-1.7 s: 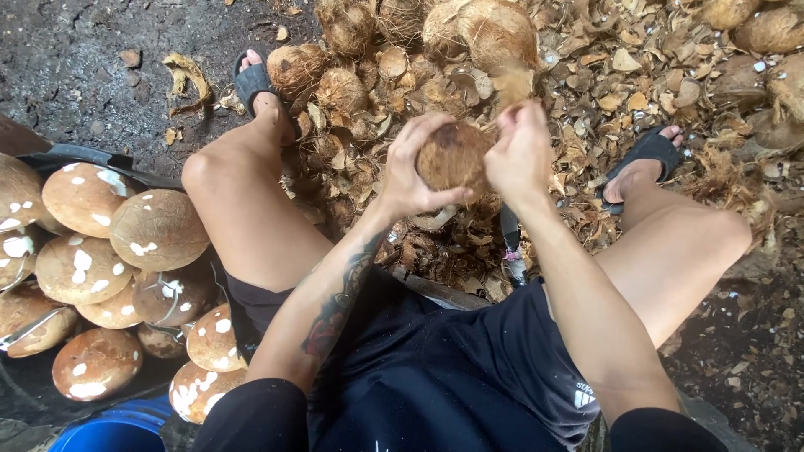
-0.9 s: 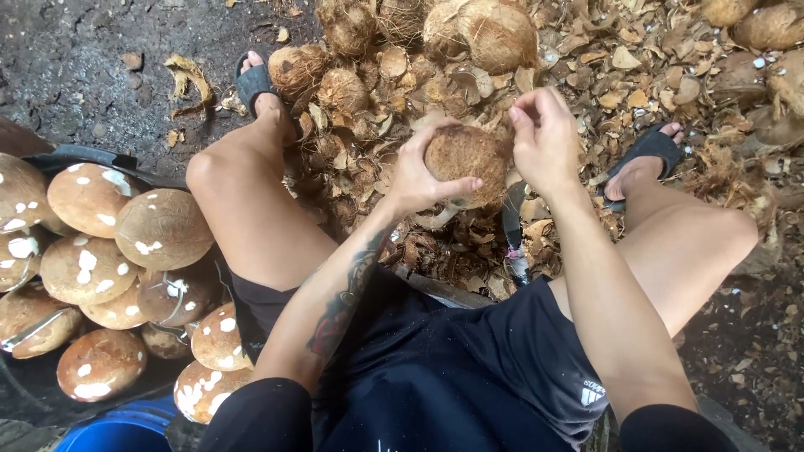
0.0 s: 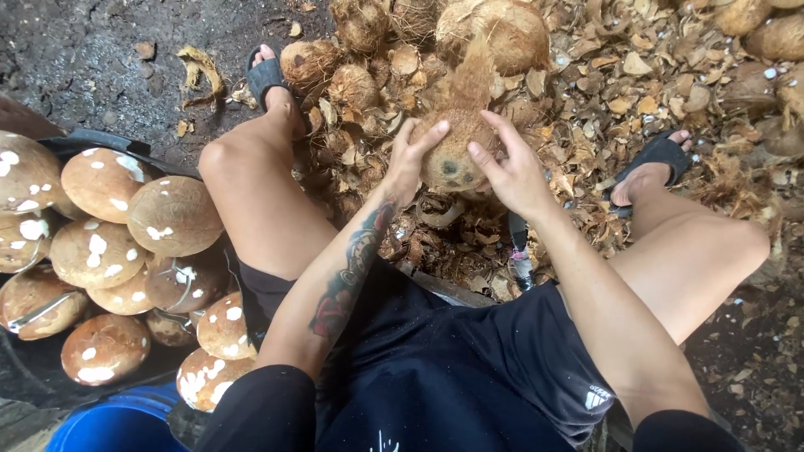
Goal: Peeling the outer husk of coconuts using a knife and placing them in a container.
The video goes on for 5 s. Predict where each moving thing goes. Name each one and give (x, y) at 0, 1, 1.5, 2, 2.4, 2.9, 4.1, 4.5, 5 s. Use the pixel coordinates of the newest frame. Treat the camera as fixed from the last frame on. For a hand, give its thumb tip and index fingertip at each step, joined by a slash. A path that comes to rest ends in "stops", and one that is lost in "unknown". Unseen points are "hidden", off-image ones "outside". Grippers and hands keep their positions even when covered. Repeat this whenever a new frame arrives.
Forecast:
brown coconut: (457, 152) (453, 159) (453, 159) (451, 156) (459, 154) (464, 158) (466, 156) (476, 194) (463, 178)
left hand: (460, 124)/(448, 121) (456, 127)/(429, 127) (469, 130)/(446, 126) (468, 127)/(446, 121) (473, 136)/(450, 114) (461, 128)/(448, 117) (432, 107)/(464, 110) (480, 151)/(488, 147) (462, 136)/(454, 139)
right hand: (467, 138)/(479, 109) (476, 139)/(474, 137) (482, 147)/(480, 148) (476, 149)/(476, 141) (503, 130)/(502, 130) (519, 159)/(517, 158) (509, 128)/(504, 133) (528, 144)/(550, 126) (460, 163)/(466, 165)

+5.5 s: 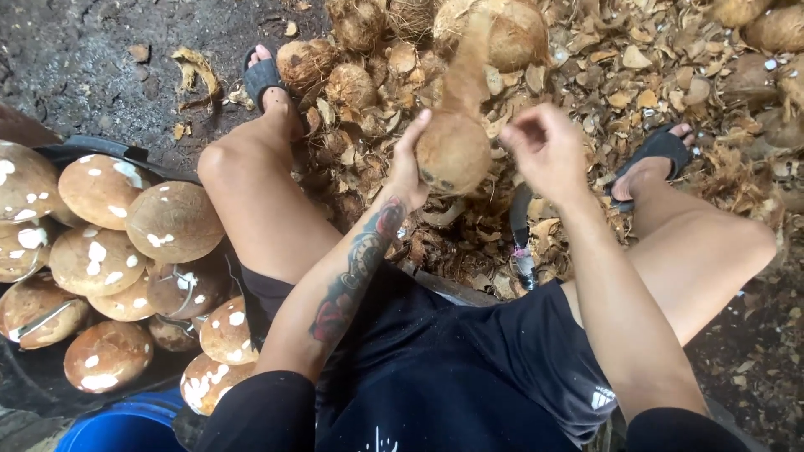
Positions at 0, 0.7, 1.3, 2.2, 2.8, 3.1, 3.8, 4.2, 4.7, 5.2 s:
brown coconut: (452, 153) (448, 138) (452, 140) (445, 135) (450, 145) (456, 138) (445, 132) (439, 128) (444, 136) (448, 136)
left hand: (429, 107)/(446, 112) (416, 101)/(448, 101) (428, 109)/(430, 119) (410, 96)/(440, 107) (429, 96)/(439, 100) (438, 92)/(438, 101) (410, 94)/(440, 115) (401, 97)/(431, 115) (409, 102)/(435, 119) (411, 104)/(436, 116)
right hand: (496, 126)/(510, 124) (464, 162)/(457, 167) (449, 170)/(452, 151) (467, 146)/(475, 148) (463, 146)/(471, 105) (476, 145)/(490, 115) (464, 154)/(458, 159) (515, 113)/(513, 118) (488, 142)/(494, 151) (478, 164)/(487, 183)

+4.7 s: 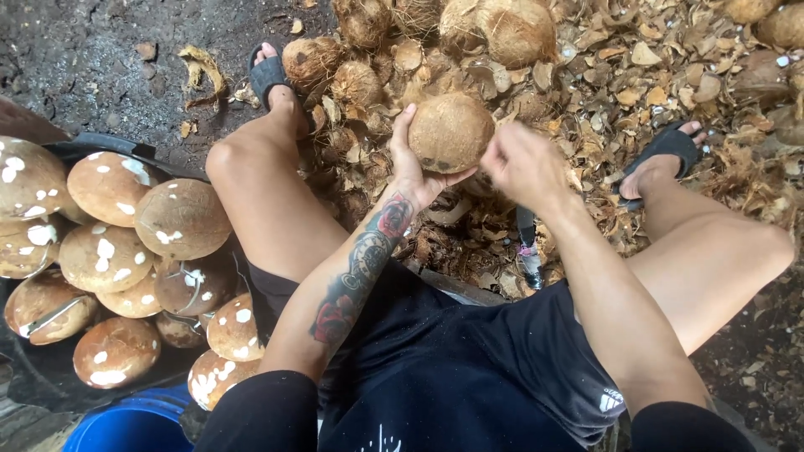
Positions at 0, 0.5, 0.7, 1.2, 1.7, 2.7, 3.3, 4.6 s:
brown coconut: (450, 132) (453, 132) (454, 135) (458, 143) (467, 160) (495, 165) (498, 166) (484, 163)
tuft of coconut husk: hidden hidden hidden hidden hidden (563, 118) (579, 103) (600, 86)
left hand: (414, 98)/(440, 115) (417, 100)/(442, 112) (419, 103)/(443, 114) (425, 108)/(449, 111) (445, 119)/(473, 113) (519, 199)/(485, 108) (513, 202)/(494, 119) (495, 188)/(482, 118)
right hand: (494, 138)/(500, 147) (484, 160)/(493, 180) (503, 136)/(505, 167) (499, 163)/(508, 145) (569, 105)/(564, 111) (528, 130)/(524, 134) (530, 115)/(527, 97) (557, 112)/(553, 109)

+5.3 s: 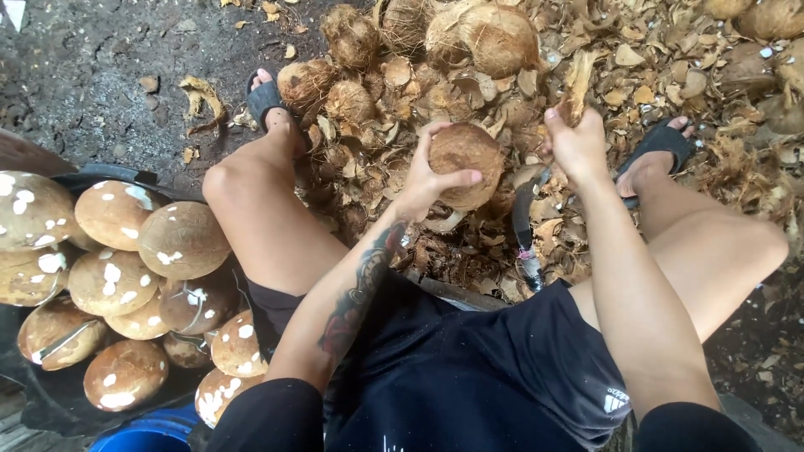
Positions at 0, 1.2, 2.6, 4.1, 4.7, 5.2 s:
brown coconut: (465, 164) (477, 166) (416, 159) (429, 181) stops
curved knife with taped handle: (524, 234) (524, 234) (527, 227) (479, 236) stops
tuft of coconut husk: (577, 88) (742, 194) hidden hidden hidden hidden
left hand: (488, 177)/(458, 119) (466, 153)/(477, 141) (365, 135)/(422, 130) (403, 150)/(426, 148) (412, 146)/(432, 147) (411, 145)/(429, 152)
right hand: (552, 111)/(551, 117) (716, 225)/(741, 211) (544, 176)/(527, 200) (498, 252)/(474, 281) (482, 250)/(469, 285) (481, 246)/(473, 279)

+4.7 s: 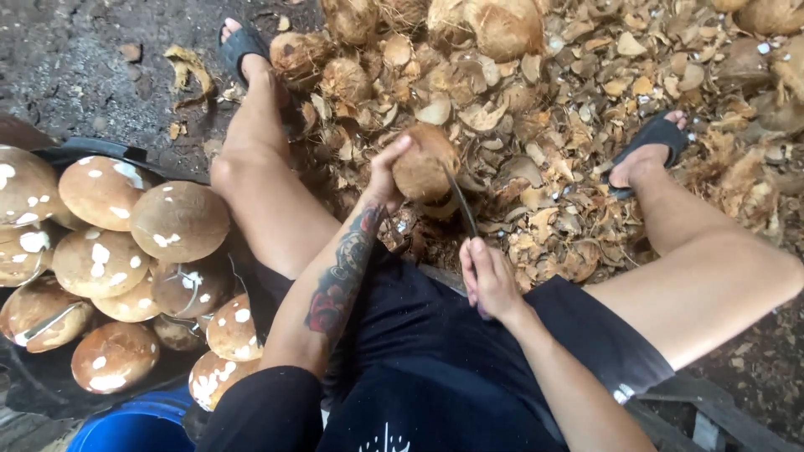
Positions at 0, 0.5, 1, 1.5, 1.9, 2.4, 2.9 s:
brown coconut: (423, 162) (427, 163) (427, 169) (428, 167) (435, 165) (439, 168) (442, 159)
curved knife with taped handle: (469, 221) (470, 222) (469, 228) (499, 238) (502, 233) (472, 227) (565, 271)
left hand: (408, 128)/(428, 130) (407, 127)/(424, 135) (409, 131)/(431, 142) (409, 134)/(430, 142) (410, 130)/(434, 135) (417, 133)/(436, 140) (434, 149)/(443, 120)
right hand: (479, 240)/(464, 274) (478, 235)/(467, 269) (478, 235)/(467, 274) (492, 285)/(469, 289) (492, 252)/(471, 268) (471, 238)/(466, 282) (565, 350)/(512, 336)

